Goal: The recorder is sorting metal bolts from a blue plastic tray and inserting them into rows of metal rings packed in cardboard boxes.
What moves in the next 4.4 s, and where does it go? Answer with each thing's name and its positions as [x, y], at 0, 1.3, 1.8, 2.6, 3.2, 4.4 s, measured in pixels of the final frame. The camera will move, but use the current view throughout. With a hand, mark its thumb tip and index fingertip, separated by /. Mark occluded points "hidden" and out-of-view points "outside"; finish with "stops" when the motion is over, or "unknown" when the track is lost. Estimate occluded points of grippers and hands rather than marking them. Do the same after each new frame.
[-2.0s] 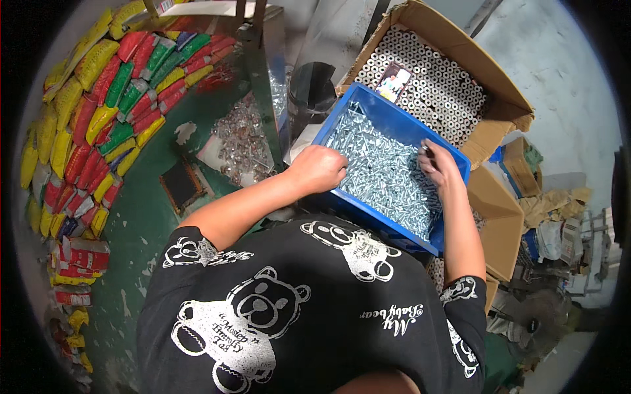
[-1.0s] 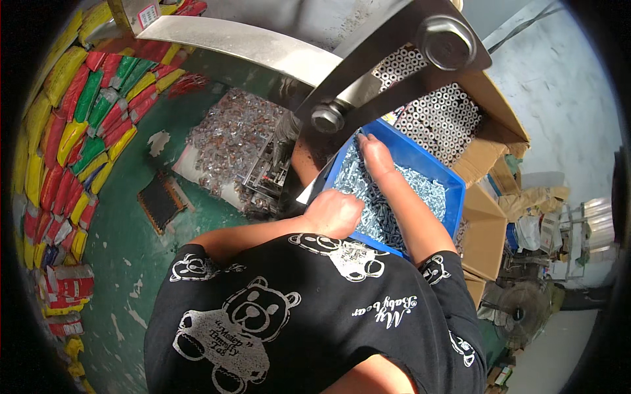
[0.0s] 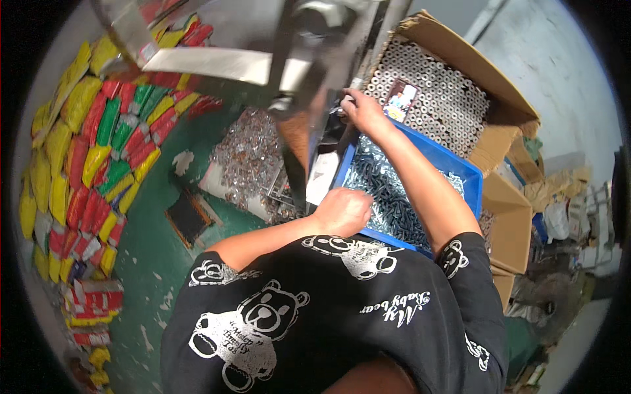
handful of metal rings: hidden [488, 288] [485, 239] [462, 148] hidden hidden
left hand: [367, 210]/[365, 209] [344, 201]/[349, 197] [345, 208]/[350, 202] [357, 209]/[356, 208] [365, 210]/[359, 211] [354, 200]/[352, 195]
right hand: [345, 104]/[346, 97] [494, 281]/[491, 277] [463, 242]/[463, 241] [463, 152]/[463, 149] [456, 159]/[463, 154] [426, 185]/[429, 181]

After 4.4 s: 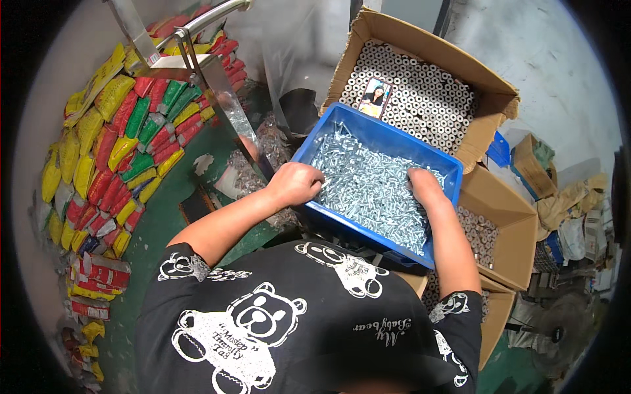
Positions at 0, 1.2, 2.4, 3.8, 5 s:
left hand: [318, 184]/[319, 182] [326, 190]/[322, 193] [315, 186]/[318, 184] [309, 194]/[314, 190] [326, 194]/[321, 194]
right hand: [409, 185]/[413, 180] [357, 142]/[357, 140] [471, 220]/[465, 216] [467, 253]/[467, 253] [457, 158]/[460, 154]

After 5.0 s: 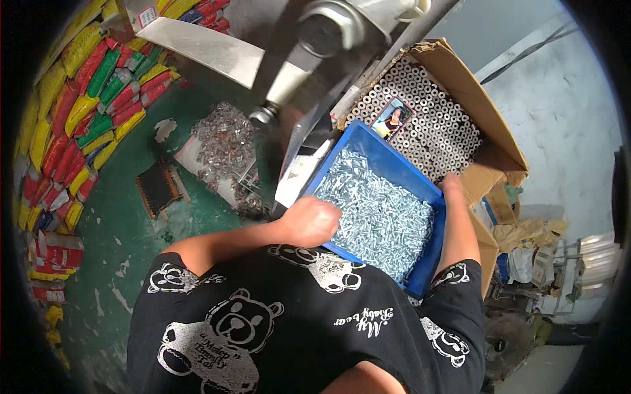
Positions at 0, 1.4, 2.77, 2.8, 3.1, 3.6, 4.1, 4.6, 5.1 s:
left hand: [334, 223]/[328, 223] [333, 218]/[329, 216] [331, 214]/[328, 211] [332, 215]/[329, 212] [336, 220]/[331, 219] [336, 224]/[330, 223] [327, 218]/[327, 214] [319, 207]/[323, 203] [311, 211]/[316, 208]
right hand: [442, 186]/[446, 182] [347, 114]/[347, 104] [409, 186]/[403, 186] [402, 182]/[397, 183] [366, 164]/[370, 167] [357, 144]/[356, 150] [418, 213]/[414, 206] [425, 312]/[426, 310] [451, 298]/[447, 295]

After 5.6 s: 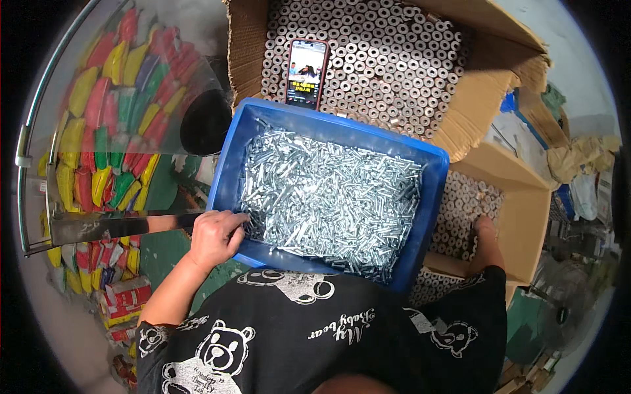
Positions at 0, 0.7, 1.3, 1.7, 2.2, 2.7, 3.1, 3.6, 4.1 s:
handful of metal rings: [482, 257] [480, 224] [424, 123] [430, 134] [391, 107] hidden hidden hidden hidden
left hand: [239, 229]/[243, 222] [238, 232]/[243, 225] [240, 233]/[245, 224] [246, 233]/[249, 225] [257, 226]/[255, 223] [255, 220]/[257, 215] [251, 213]/[254, 209] [250, 211]/[253, 204] [257, 213]/[256, 210]
right hand: [477, 220]/[476, 220] [484, 223]/[483, 226] [426, 129]/[425, 127] [438, 140]/[438, 140] [384, 122]/[392, 110] [260, 136]/[262, 114] [361, 194]/[354, 181] [360, 173]/[354, 168] [313, 138]/[320, 136]

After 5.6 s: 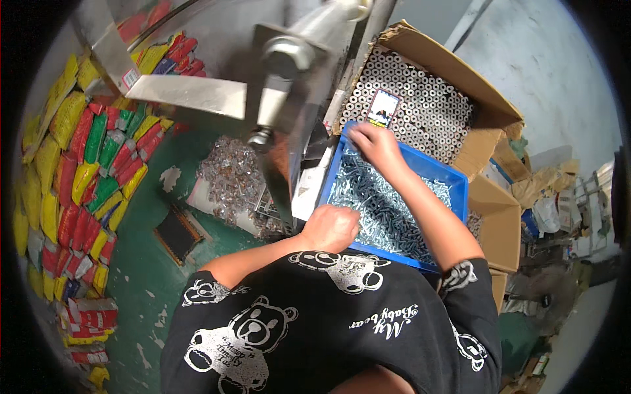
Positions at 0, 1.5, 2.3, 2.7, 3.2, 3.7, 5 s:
handful of metal rings: hidden hidden hidden hidden hidden [487, 177] [432, 138]
left hand: [353, 225]/[350, 224] [332, 221]/[333, 216] [341, 232]/[344, 224] [342, 236]/[345, 226] [342, 237]/[345, 228] [338, 236]/[345, 225] [344, 234]/[343, 228]
right hand: [350, 135]/[350, 135] [479, 281]/[478, 276] [457, 234]/[459, 235] [456, 231]/[456, 233] [456, 225]/[455, 226] [479, 182]/[478, 178] [430, 140]/[432, 149]

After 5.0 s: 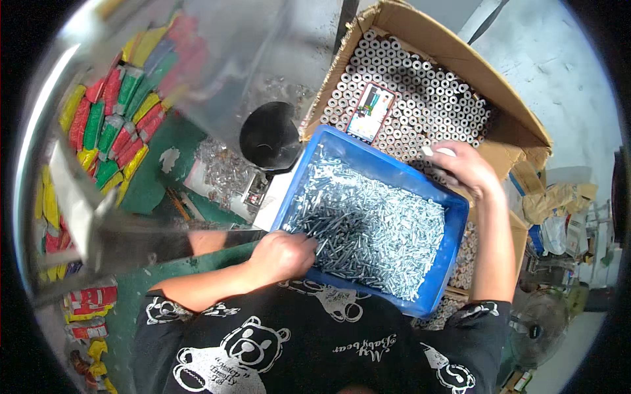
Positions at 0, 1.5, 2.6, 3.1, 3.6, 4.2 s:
handful of metal rings: hidden hidden hidden hidden [454, 332] [480, 320]
left hand: [307, 256]/[306, 249] [307, 237]/[308, 231] [320, 247]/[316, 246] [311, 247]/[309, 244] [301, 232]/[307, 226] [290, 238]/[298, 233]
right hand: [427, 156]/[430, 165] [402, 214]/[402, 214] [348, 165]/[352, 171] [394, 193]/[391, 181] [461, 328]/[455, 331] [487, 313]/[484, 309]

